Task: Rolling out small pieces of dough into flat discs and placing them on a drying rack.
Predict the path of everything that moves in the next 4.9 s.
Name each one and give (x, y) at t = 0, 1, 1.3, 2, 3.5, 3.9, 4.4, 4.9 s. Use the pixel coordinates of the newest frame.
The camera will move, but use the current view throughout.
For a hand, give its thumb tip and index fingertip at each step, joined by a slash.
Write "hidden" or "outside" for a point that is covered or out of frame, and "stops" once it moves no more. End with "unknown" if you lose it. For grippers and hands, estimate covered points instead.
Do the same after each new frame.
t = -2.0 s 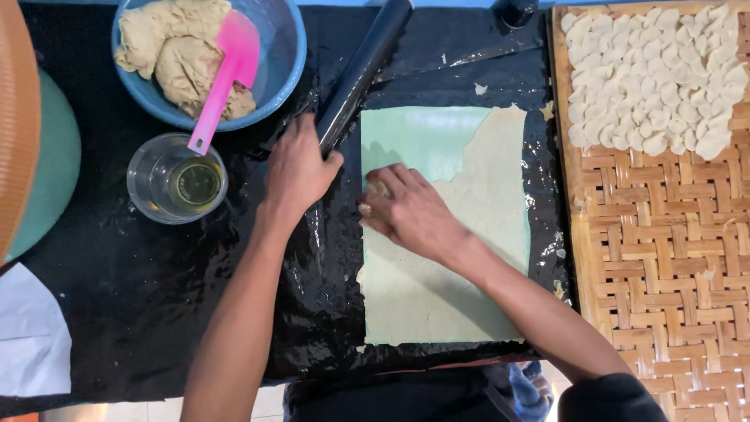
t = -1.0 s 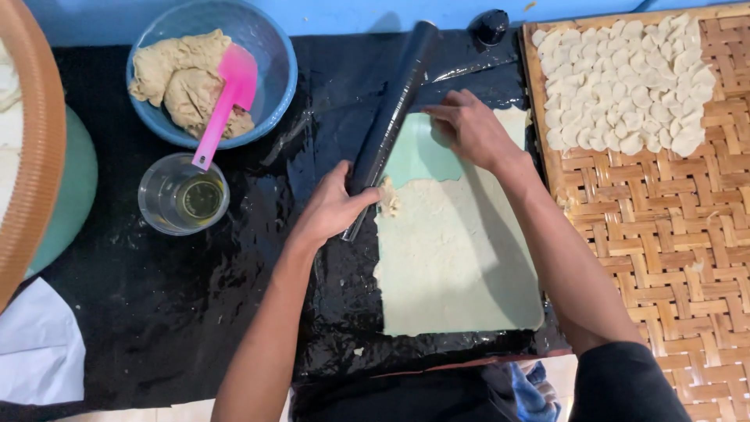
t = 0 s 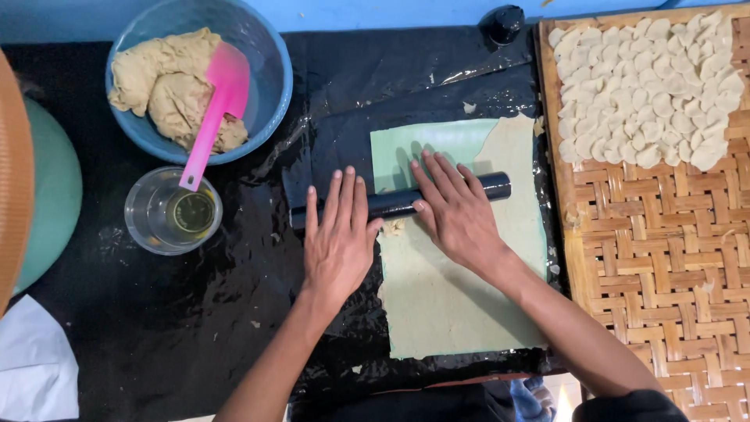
black rolling pin: (401, 202) (405, 170) (409, 204) (405, 168) (410, 194) (409, 207) (413, 204) (415, 219)
left hand: (380, 223)/(360, 181) (371, 201)/(364, 162) (383, 234)/(373, 199) (377, 126)/(341, 92) (391, 161)/(360, 116) (376, 229)/(370, 190) (396, 201)/(375, 157) (388, 247)/(369, 198)
right hand: (416, 203)/(416, 162) (423, 126)/(428, 117) (421, 196)/(435, 152) (422, 100)/(437, 67) (427, 130)/(449, 95) (430, 179)/(443, 144) (432, 175)/(443, 134) (427, 192)/(452, 142)

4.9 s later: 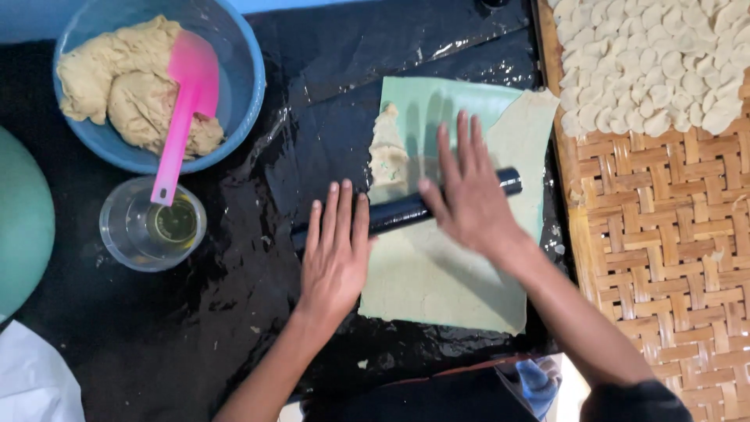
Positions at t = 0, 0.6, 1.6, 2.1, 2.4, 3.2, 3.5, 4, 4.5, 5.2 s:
black rolling pin: (407, 210) (401, 198) (401, 204) (403, 212) (410, 228) (406, 224) (412, 223) (398, 185) (400, 209) (395, 163)
green mat with flattened dough sheet: (457, 205) (459, 203) (452, 226) stops
left hand: (380, 241)/(355, 191) (366, 218)/(366, 180) (381, 215)/(351, 165) (377, 241)/(346, 185) (378, 254)/(364, 216) (380, 247)/(337, 195) (379, 246)/(354, 197) (373, 163)/(321, 118) (349, 233)/(344, 200) (362, 182)/(333, 139)
right hand: (419, 179)/(444, 121) (436, 98)/(430, 69) (403, 182)/(410, 134) (410, 197)/(428, 143) (417, 224)/(431, 174) (409, 219)/(423, 165) (418, 217)/(436, 165) (412, 122)/(432, 77) (415, 186)/(430, 143) (411, 148)/(423, 103)

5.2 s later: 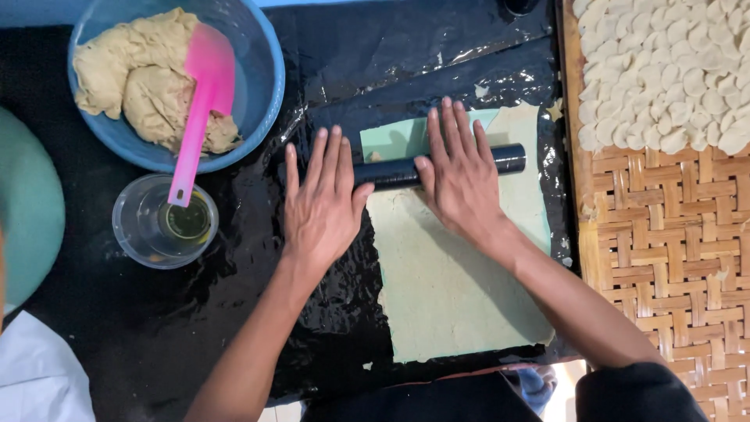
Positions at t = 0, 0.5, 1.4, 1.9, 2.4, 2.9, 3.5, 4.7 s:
black rolling pin: (405, 171) (407, 144) (411, 179) (418, 201) (435, 248) (430, 202) (427, 223) (438, 246)
left hand: (370, 189)/(343, 144) (366, 98)/(327, 65) (383, 216)/(352, 165) (365, 232)/(359, 198) (391, 273)/(385, 244) (400, 170)/(372, 120) (387, 248)/(376, 211) (391, 270)/(388, 241)
right hand: (422, 157)/(436, 111) (425, 66)/(438, 36) (419, 160)/(434, 107) (437, 217)/(441, 170) (453, 262)/(461, 220) (428, 167)/(442, 118) (427, 214)/(450, 159) (454, 270)/(463, 229)

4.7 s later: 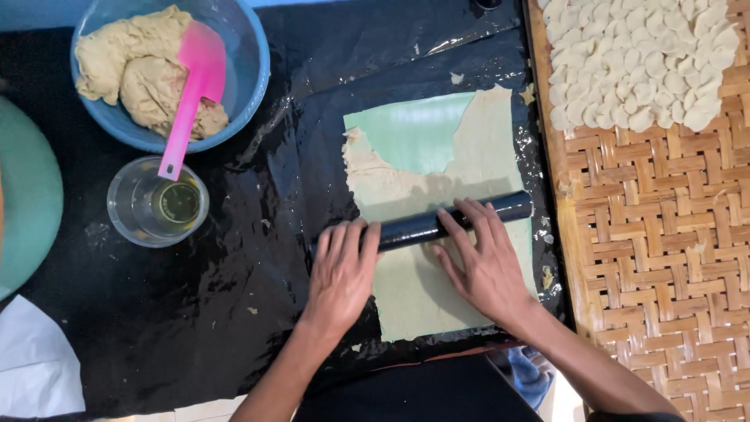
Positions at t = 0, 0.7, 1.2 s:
black rolling pin: (422, 226) (422, 181) (419, 214)
left hand: (378, 251)/(374, 223) (390, 148)/(351, 105) (381, 238)/(360, 205)
right hand: (438, 249)/(444, 209) (417, 150)/(431, 104) (416, 223)/(439, 171)

